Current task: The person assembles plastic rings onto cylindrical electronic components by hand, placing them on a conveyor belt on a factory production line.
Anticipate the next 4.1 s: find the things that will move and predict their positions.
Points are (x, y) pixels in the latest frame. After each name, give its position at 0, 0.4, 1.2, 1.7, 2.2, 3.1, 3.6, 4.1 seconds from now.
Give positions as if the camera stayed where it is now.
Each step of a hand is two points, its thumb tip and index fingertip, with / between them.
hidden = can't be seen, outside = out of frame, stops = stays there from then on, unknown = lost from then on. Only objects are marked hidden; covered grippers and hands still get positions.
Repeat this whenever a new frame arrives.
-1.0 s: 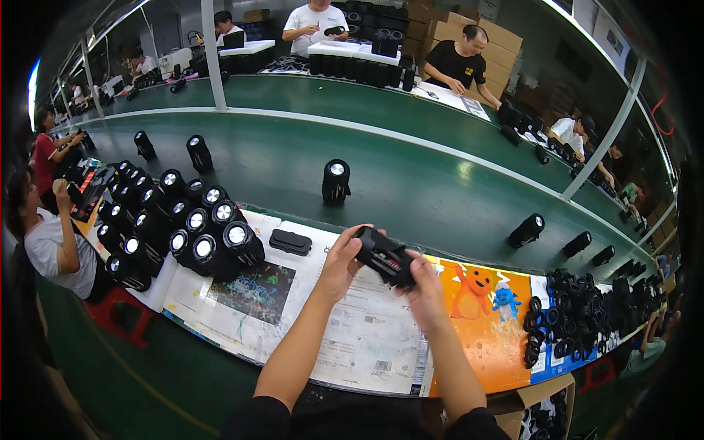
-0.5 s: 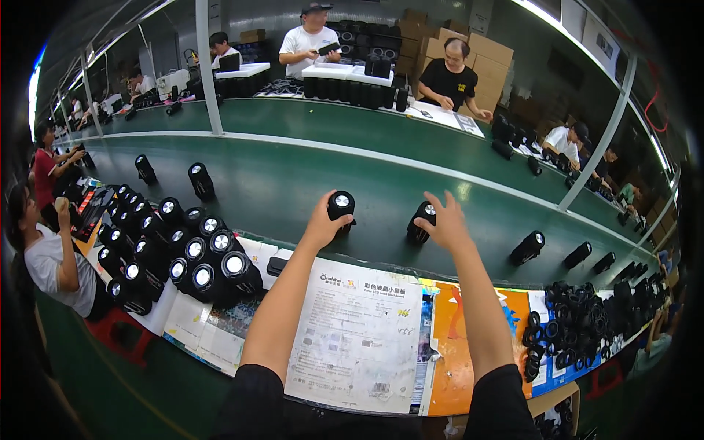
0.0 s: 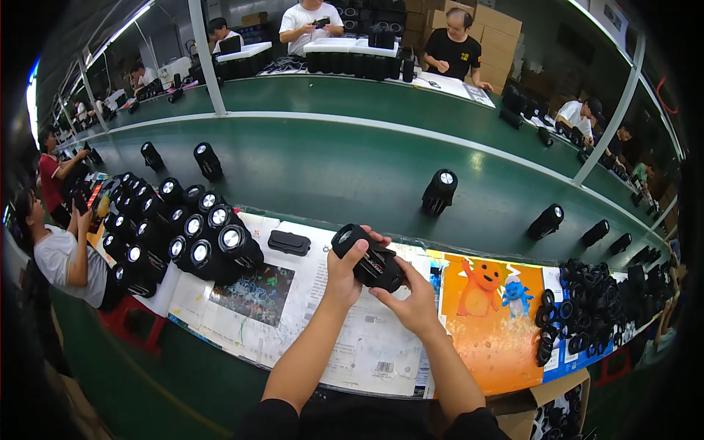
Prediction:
black cylindrical speaker: (367, 258) (366, 264) (376, 270) (400, 290) (394, 285) stops
black plastic ring: hidden hidden hidden (550, 310) (465, 294) (409, 272) stops
left hand: (367, 242)/(369, 229) (337, 257)/(368, 236) (355, 255)/(368, 244) (404, 301)/(401, 267) (404, 294)/(403, 260) (418, 303)/(416, 260) stops
right hand: (372, 293)/(394, 258) (371, 301)/(394, 264) (373, 304)/(386, 274) (553, 312)/(556, 303) (479, 299)/(471, 289) (423, 284)/(419, 276) (430, 290)/(402, 282) (430, 290)/(400, 285)

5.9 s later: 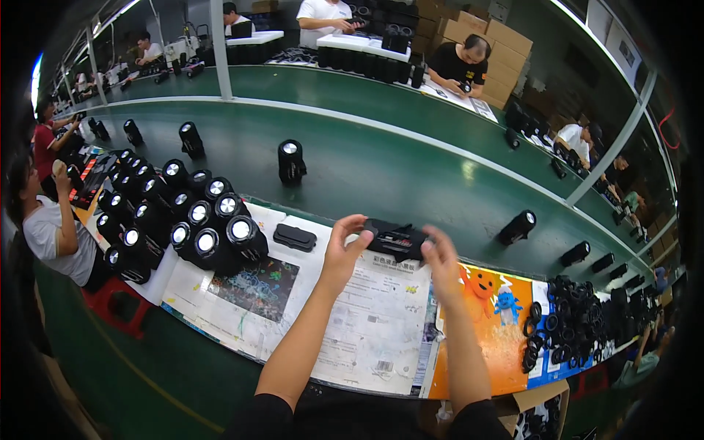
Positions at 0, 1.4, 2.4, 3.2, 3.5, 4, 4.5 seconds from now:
black cylindrical speaker: (394, 240) (490, 217) stops
black cylindrical speaker: (290, 162) (394, 276) (402, 287) (430, 301) (427, 301) (421, 308) (427, 308)
black plastic ring: hidden hidden hidden (482, 281) (422, 281) stops
left hand: (366, 232)/(360, 215) (367, 262)/(375, 241) (378, 277)/(383, 258) (412, 309)/(411, 274) (418, 313)/(417, 276) stops
right hand: (424, 246)/(424, 231) (372, 309)/(387, 274) (409, 304)/(410, 284) (491, 295)/(490, 287) (435, 293)/(431, 286) (434, 305)/(412, 288) (438, 304)/(412, 291)

